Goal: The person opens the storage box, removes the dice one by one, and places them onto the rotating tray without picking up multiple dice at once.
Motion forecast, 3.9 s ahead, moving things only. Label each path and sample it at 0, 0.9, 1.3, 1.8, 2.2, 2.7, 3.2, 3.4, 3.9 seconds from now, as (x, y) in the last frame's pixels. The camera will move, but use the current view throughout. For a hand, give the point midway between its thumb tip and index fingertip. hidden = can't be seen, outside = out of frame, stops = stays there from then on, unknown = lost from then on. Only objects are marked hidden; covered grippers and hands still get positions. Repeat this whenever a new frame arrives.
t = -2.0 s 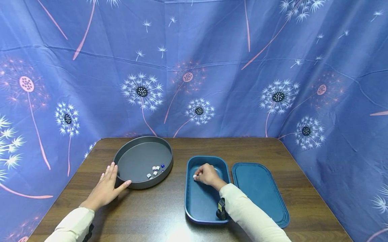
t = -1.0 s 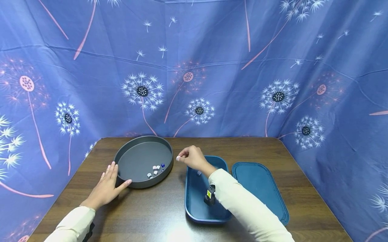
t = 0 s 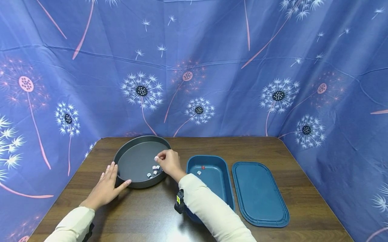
white die: (156, 159) (157, 165) (159, 167) (161, 169) stops
right hand: (158, 159) (159, 165) (160, 163) (171, 155) (184, 156) (197, 163) (202, 171) (202, 173) (203, 176)

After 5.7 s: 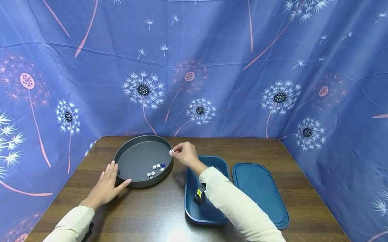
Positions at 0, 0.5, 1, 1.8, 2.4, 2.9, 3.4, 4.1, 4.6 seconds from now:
white die: (172, 153) (161, 157) (157, 163) (157, 170) stops
right hand: (174, 154) (163, 158) (159, 164) (161, 163) (176, 155) (194, 158) (203, 163) (207, 168) (206, 170)

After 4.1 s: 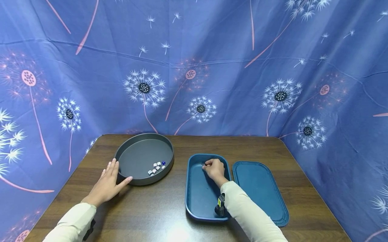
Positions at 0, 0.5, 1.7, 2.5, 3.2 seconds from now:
red die: (204, 166) (203, 166) (188, 156) (151, 159) hidden
right hand: (207, 166) (206, 168) (190, 156) (153, 159) unknown

